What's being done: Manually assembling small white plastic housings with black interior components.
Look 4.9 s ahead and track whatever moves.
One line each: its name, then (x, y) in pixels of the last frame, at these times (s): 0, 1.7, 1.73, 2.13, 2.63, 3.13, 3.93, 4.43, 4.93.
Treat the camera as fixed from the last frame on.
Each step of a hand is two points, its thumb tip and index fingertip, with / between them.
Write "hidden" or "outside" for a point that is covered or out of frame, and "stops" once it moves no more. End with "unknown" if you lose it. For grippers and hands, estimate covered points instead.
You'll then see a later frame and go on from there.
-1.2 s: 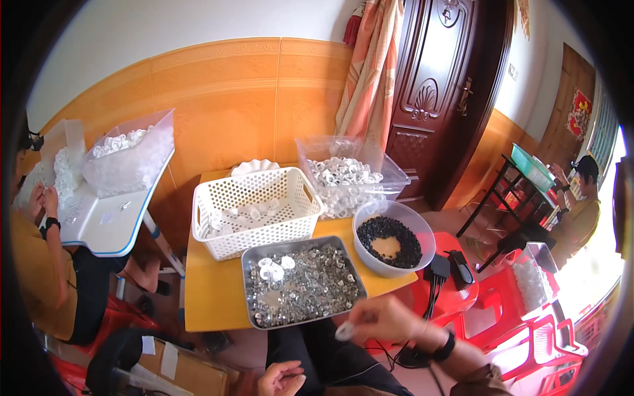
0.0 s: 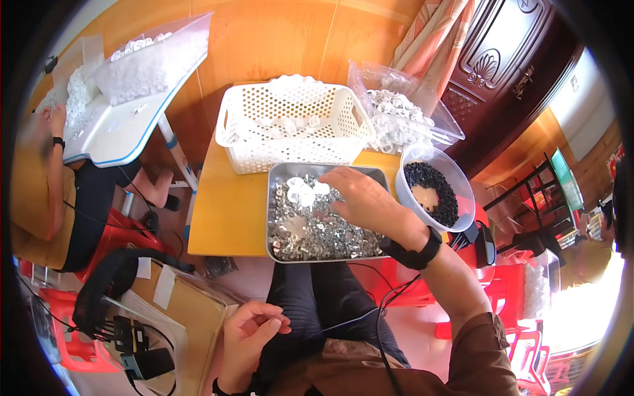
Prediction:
white round plastic housing: (321, 188) (321, 188) (321, 188) (321, 188) (321, 188) (321, 188) (338, 261) (327, 305) (323, 306)
left hand: (278, 319)/(279, 311) (326, 337)/(328, 328) (326, 340)/(329, 330) (318, 338)/(319, 328) (294, 331)/(294, 324) (293, 317)/(293, 308) (313, 298)/(310, 281) (320, 305)/(320, 290) (314, 308)/(316, 293)
right hand: (336, 199)/(326, 178) (475, 179)/(456, 138) (475, 180)/(456, 139) (501, 204)/(486, 167) (542, 229)/(533, 199) (351, 212)/(342, 197) (352, 267)/(335, 249) (367, 237)/(360, 227) (356, 224)/(354, 221)

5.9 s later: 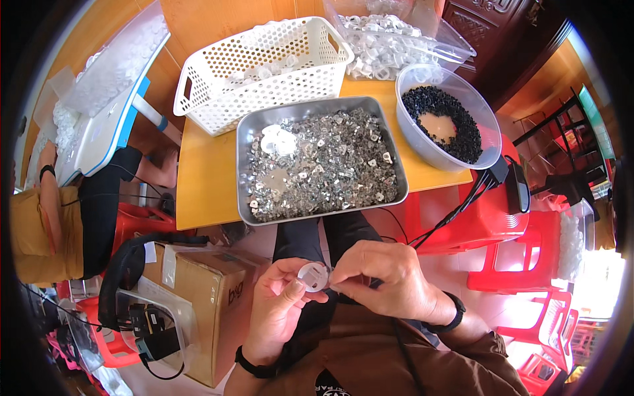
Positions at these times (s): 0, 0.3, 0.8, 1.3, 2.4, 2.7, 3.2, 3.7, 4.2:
white round plastic housing: (313, 276) (319, 280) (324, 283) (327, 284) (329, 284) (326, 286) (324, 289) (327, 285) (328, 281)
small metal contact clip: (331, 274) (336, 277) (335, 286) (335, 289) hidden hidden hidden hidden hidden
left hand: (294, 277)/(307, 263) (300, 283)/(313, 268) (317, 297)/(313, 266) (319, 292)/(319, 268) (329, 295)/(327, 278) (325, 293)/(322, 277) (320, 292)/(319, 281) (321, 290)/(322, 279) (317, 285)/(321, 266)
right hand: (340, 283)/(338, 277) (348, 289)/(345, 283) (346, 294)/(344, 289) (344, 290)/(339, 281) (346, 297)/(340, 284) (351, 300)/(341, 284) (353, 310)/(338, 292) (349, 307)/(335, 291) (334, 293)/(331, 276)

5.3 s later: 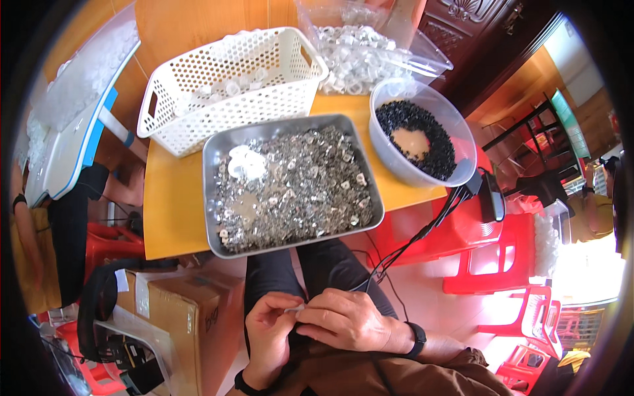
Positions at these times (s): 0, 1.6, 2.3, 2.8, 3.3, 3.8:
white round plastic housing: (295, 309) (288, 309) (305, 320) (314, 330) (309, 329) (305, 329)
small black insert: hidden hidden (381, 250) (323, 315) (318, 316) (315, 319)
left hand: (296, 312)/(292, 305) (290, 313)/(287, 292) (305, 318)/(308, 306) (320, 323)/(322, 315) (314, 321)/(316, 314) (313, 321)/(309, 318)
right hand: (307, 325)/(303, 311) (414, 154)/(411, 149) (390, 245)/(393, 234) (331, 314)/(331, 310) (326, 314)/(326, 315) (325, 317)/(320, 311)

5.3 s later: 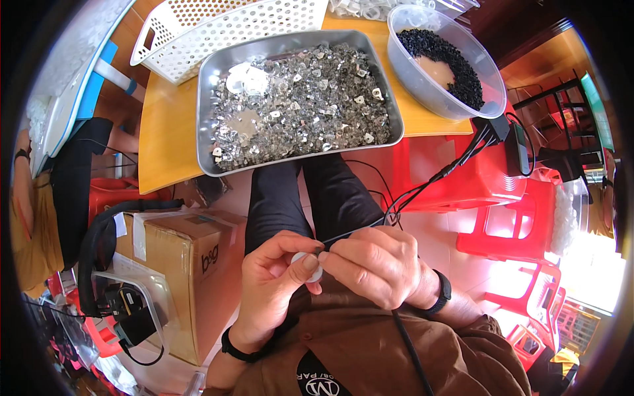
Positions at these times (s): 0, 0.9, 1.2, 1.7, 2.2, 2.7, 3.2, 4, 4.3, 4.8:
white round plastic housing: (306, 266) (302, 266) (304, 270) (314, 255) (316, 257) (319, 256) (319, 254) (321, 240) (319, 239) (322, 245)
small black insert: (319, 251) (316, 255) (324, 262) (331, 245) (321, 251) (320, 249) (318, 246) hidden hidden hidden
left hand: (315, 260)/(321, 248) (316, 262)/(310, 253) (321, 267)/(316, 260) (321, 268)/(311, 227) (324, 274)/(310, 244) (327, 272)/(311, 244) (326, 270)/(312, 243) (320, 252)/(306, 232) (316, 251)/(304, 237) (309, 255)/(304, 247)
right hand: (331, 269)/(332, 251) (330, 252)/(324, 245) (339, 260)/(332, 255) (345, 247)/(344, 239) (334, 251)/(336, 244) (335, 249)/(335, 242) (335, 246)/(326, 240) (327, 240)/(329, 226) (332, 242)/(333, 232) (334, 250)/(336, 244)

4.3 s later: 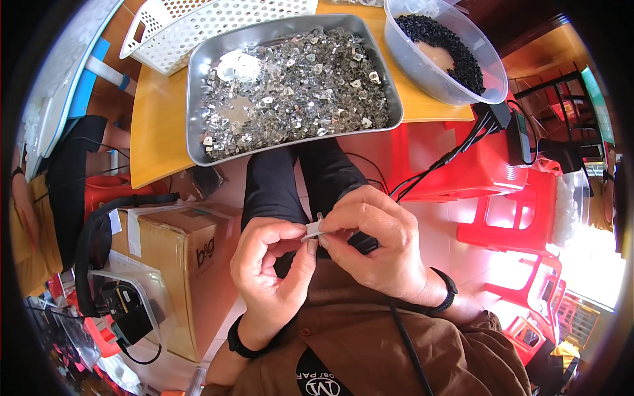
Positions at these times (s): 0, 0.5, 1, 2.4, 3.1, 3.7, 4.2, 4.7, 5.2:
white round plastic housing: (314, 231) (317, 236) (312, 235) (306, 231) (307, 250) (311, 248) (309, 238) (297, 248) (400, 204)
left hand: (312, 243)/(299, 228) (304, 248)/(299, 239) (308, 250)/(298, 239) (301, 245)/(291, 229) (298, 258)/(295, 259) (308, 261)/(294, 254) (302, 249)/(299, 228) (292, 248)/(291, 236) (282, 253)/(281, 234)
right hand: (329, 233)/(329, 222) (331, 241)/(333, 235) (324, 240)/(326, 231) (322, 234)/(316, 210) (324, 250)/(327, 243) (322, 249)/(327, 240) (325, 240)/(321, 222) (311, 250)/(305, 234) (409, 192)/(396, 178)

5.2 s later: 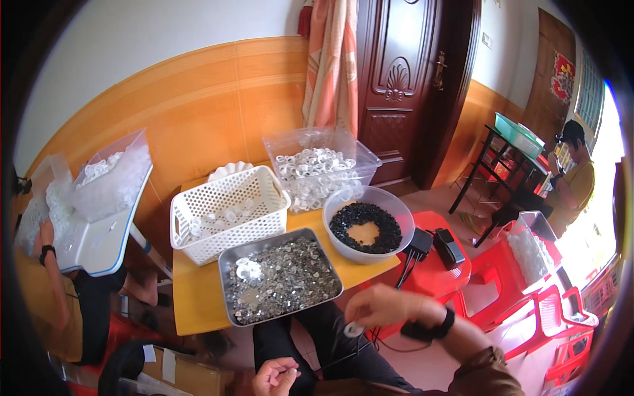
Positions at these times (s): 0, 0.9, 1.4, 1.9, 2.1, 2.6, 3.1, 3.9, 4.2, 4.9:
white round plastic housing: hidden hidden (262, 284) (278, 330) (266, 323) (274, 320) (284, 341) (268, 329) (271, 324) (278, 329)
small metal contact clip: hidden hidden hidden hidden hidden hidden hidden (299, 290) (282, 314) hidden
left hand: (291, 369)/(289, 360) (262, 359)/(260, 353) (255, 349)/(252, 340) (269, 332)/(265, 321) (260, 326)/(257, 321) (273, 326)/(269, 316) (280, 343)/(283, 333) (263, 331)/(263, 319) (269, 327)/(267, 318) (279, 337)/(270, 320)
right hand: (356, 321)/(348, 317) (272, 266)/(267, 259) (272, 280)/(269, 276) (277, 322)/(276, 329) (276, 319)/(274, 313) (283, 324)/(270, 308) (300, 311)/(288, 300) (302, 289)/(301, 286) (296, 316)/(292, 309) (288, 332)/(278, 322)

